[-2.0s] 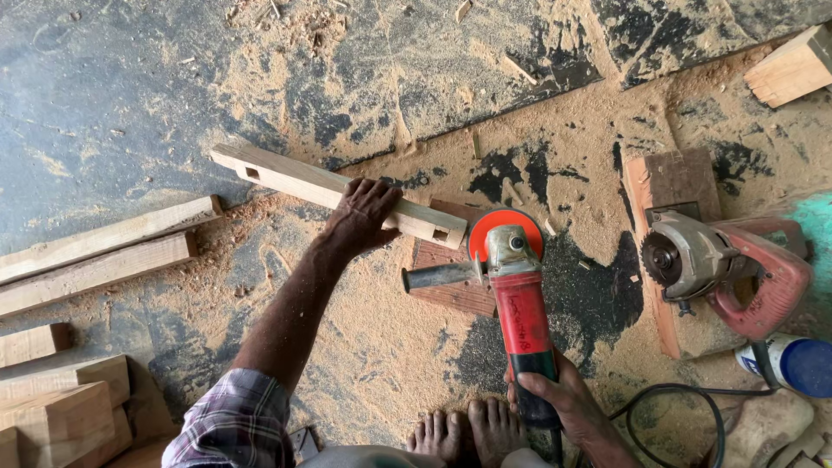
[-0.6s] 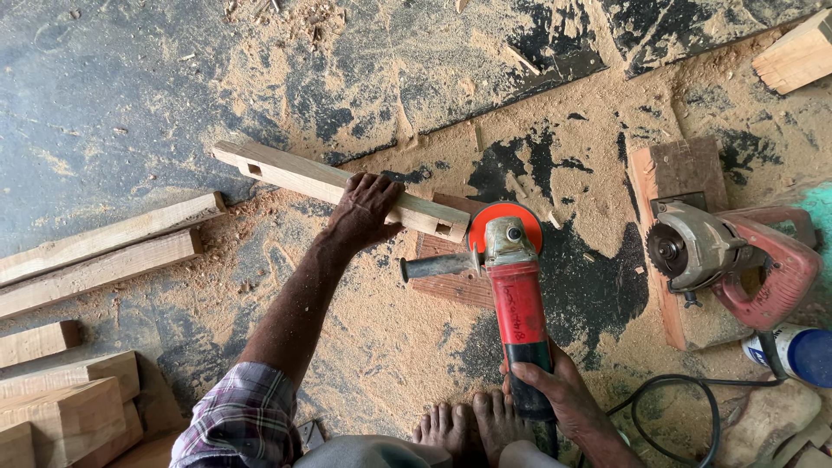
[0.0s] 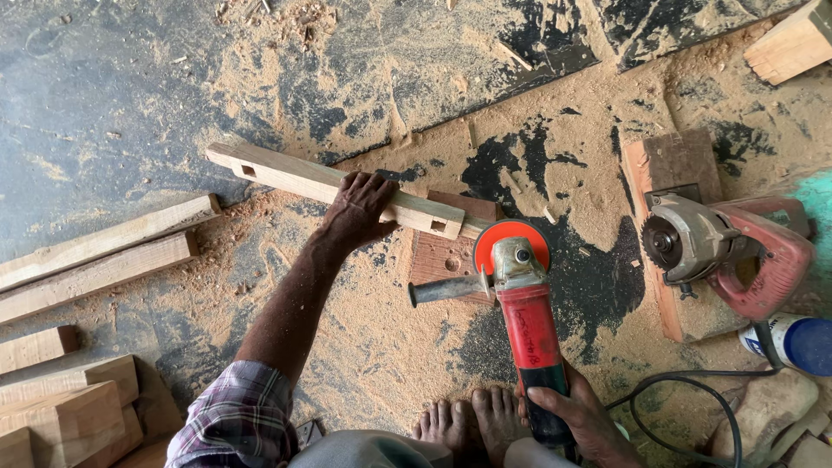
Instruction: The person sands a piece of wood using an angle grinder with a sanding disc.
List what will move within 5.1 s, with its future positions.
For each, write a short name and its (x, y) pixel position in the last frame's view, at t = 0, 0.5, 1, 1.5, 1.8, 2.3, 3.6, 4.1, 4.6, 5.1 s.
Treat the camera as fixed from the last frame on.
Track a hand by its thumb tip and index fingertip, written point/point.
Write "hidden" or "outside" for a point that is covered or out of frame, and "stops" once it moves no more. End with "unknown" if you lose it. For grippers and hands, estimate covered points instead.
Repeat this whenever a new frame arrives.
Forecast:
light wooden piece with square mortise holes: (341, 190) (341, 190) (341, 189) (339, 188) (339, 189) (342, 192) (338, 197) (333, 213) stops
red angle grinder with orange sanding disc: (528, 325) (528, 322) (524, 314) (519, 302) (514, 301) (546, 326) (520, 304) (514, 320) stops
left hand: (395, 228)/(394, 189) (396, 228)/(395, 187) (393, 228)/(393, 188) (392, 228)/(392, 187) (392, 228)/(392, 188) (396, 233)/(396, 186) (391, 227)/(386, 185) (370, 237)/(380, 201) stops
right hand: (536, 388)/(527, 369) (533, 382)/(520, 366) (529, 377)/(514, 368) (525, 366)/(512, 355) (520, 362)/(510, 343) (552, 386)/(540, 377) (528, 365)/(517, 348) (524, 382)/(514, 365) stops

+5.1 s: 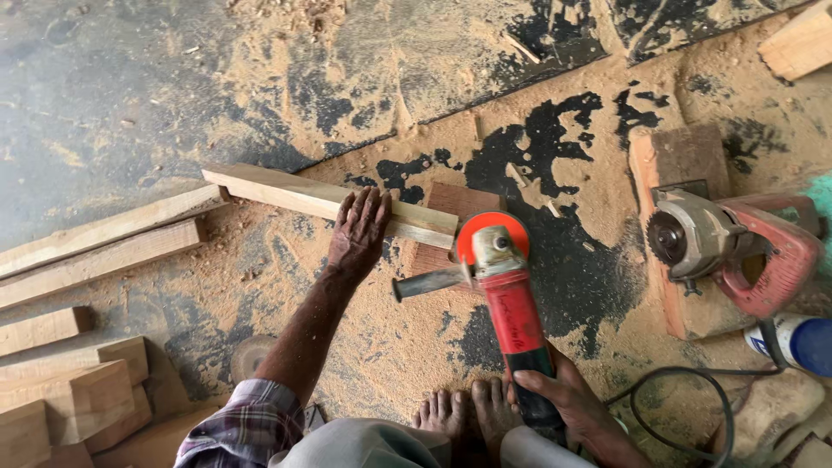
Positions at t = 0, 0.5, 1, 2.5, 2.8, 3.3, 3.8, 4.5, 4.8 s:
red angle grinder with orange sanding disc: (515, 312) (515, 311) (526, 315) (522, 309) (533, 319) (514, 303) (538, 321) (509, 305) (539, 324)
right hand: (520, 371)/(512, 351) (523, 373)/(516, 350) (535, 380)/(522, 366) (529, 371)/(520, 355) (540, 380)/(529, 365) (520, 365)/(513, 343) (545, 384)/(537, 365) (519, 366)/(509, 354) (547, 387)/(538, 374)

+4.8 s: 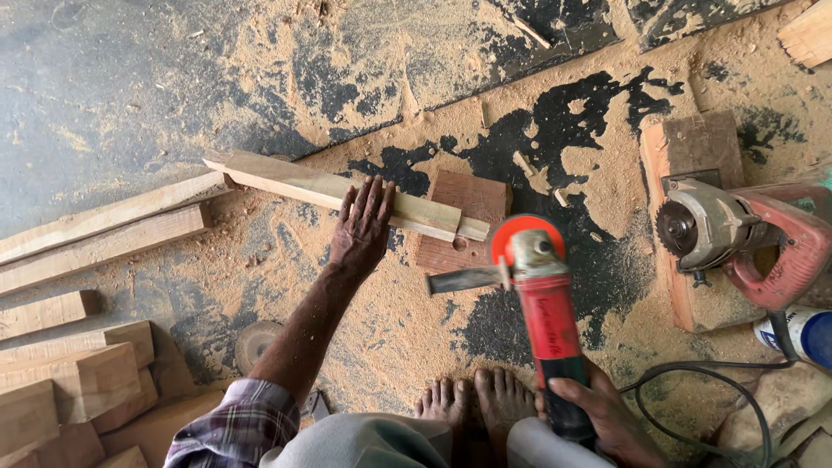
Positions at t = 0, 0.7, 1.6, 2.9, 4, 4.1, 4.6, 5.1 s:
red angle grinder with orange sanding disc: (549, 319) (515, 296) (521, 300) (514, 299) (512, 306) (512, 309) (519, 305) (526, 315)
right hand: (556, 382)/(546, 368) (522, 360)/(515, 340) (530, 364)/(518, 350) (519, 362)/(512, 346) (519, 366)/(511, 349) (518, 371)/(508, 350) (525, 367)/(514, 358) (533, 378)/(523, 365)

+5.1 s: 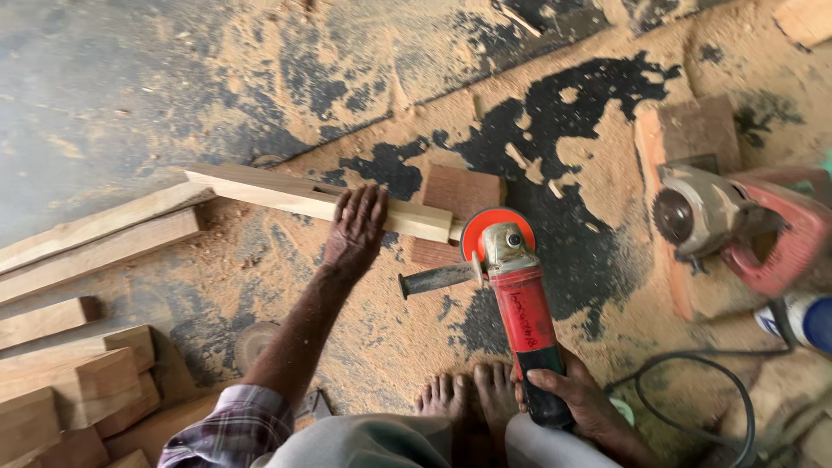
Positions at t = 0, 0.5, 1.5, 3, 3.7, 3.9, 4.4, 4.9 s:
red angle grinder with orange sanding disc: (525, 309) (515, 297) (519, 302) (514, 294) (511, 295) (538, 312) (540, 308) (512, 290)
left hand: (377, 225)/(382, 190) (375, 223)/(379, 190) (377, 223)/(382, 188) (403, 233)/(388, 188) (401, 233)/(384, 189) (404, 234)/(386, 188) (396, 223)/(392, 190) (381, 225)/(388, 194)
right hand: (534, 374)/(523, 360) (524, 362)/(514, 348) (527, 365)/(518, 350) (525, 353)/(514, 341) (518, 358)/(511, 344) (547, 374)/(536, 362) (552, 372)/(542, 358) (521, 351)/(512, 337)

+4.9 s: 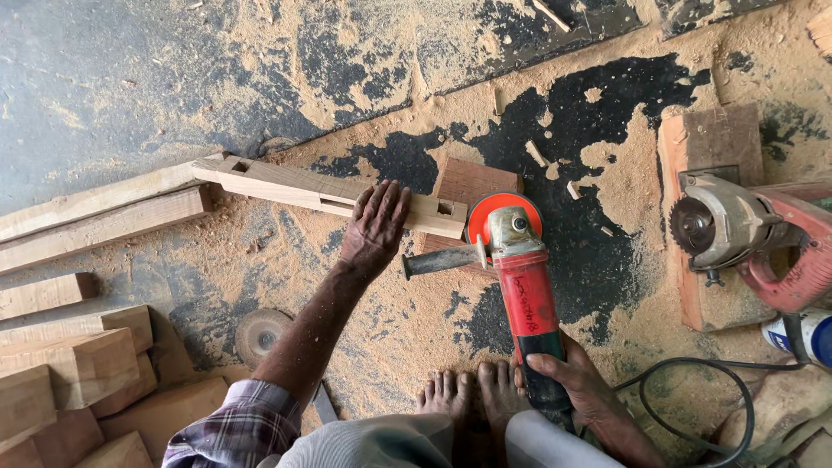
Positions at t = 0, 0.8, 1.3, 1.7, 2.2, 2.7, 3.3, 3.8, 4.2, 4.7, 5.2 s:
red angle grinder with orange sanding disc: (528, 295) (523, 296) (536, 307) (525, 301) (525, 303) (534, 295) (520, 291) (537, 307) (522, 289) (551, 303) (517, 286)
right hand: (535, 358)/(523, 342) (530, 362)/(520, 346) (538, 371)/(528, 356) (531, 364)/(519, 356) (531, 367)/(520, 350) (541, 357)/(526, 351) (526, 356)/(516, 343) (543, 373)/(532, 353) (526, 354)/(517, 330) (553, 365)/(543, 353) (521, 350)/(512, 331)

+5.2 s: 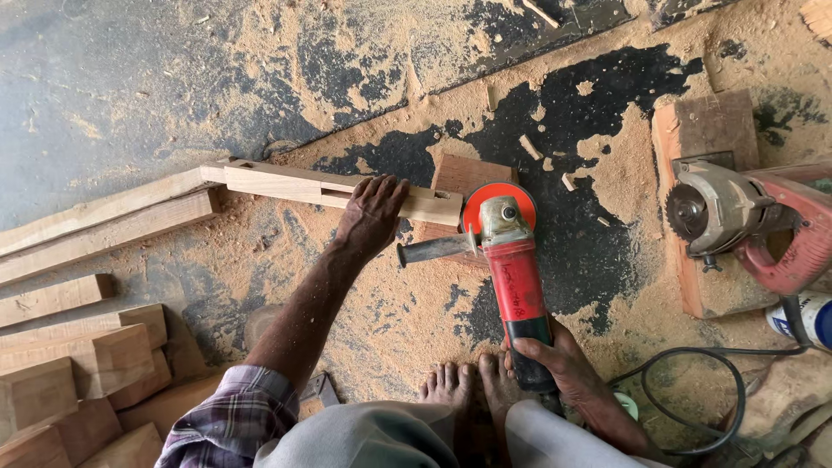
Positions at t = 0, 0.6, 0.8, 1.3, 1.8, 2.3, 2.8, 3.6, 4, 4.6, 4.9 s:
red angle grinder with orange sanding disc: (516, 281) (521, 285) (517, 282) (562, 309) (537, 303) (523, 288) (517, 284) (550, 306) (517, 292) (534, 298) (517, 292)
left hand: (398, 213)/(405, 180) (401, 226)/(404, 188) (397, 222)/(404, 189) (406, 228)/(405, 190) (410, 226)/(407, 186) (409, 227)/(406, 185) (407, 222)/(407, 184) (406, 232)/(403, 198) stops
right hand: (520, 343)/(512, 326) (528, 347)/(519, 335) (524, 344)/(515, 336) (567, 372)/(557, 366) (542, 362)/(529, 353) (527, 349)/(516, 340) (522, 346)/(514, 327) (554, 366)/(544, 354) (521, 350)/(514, 336) (540, 358)/(531, 343) (521, 351)/(514, 334)

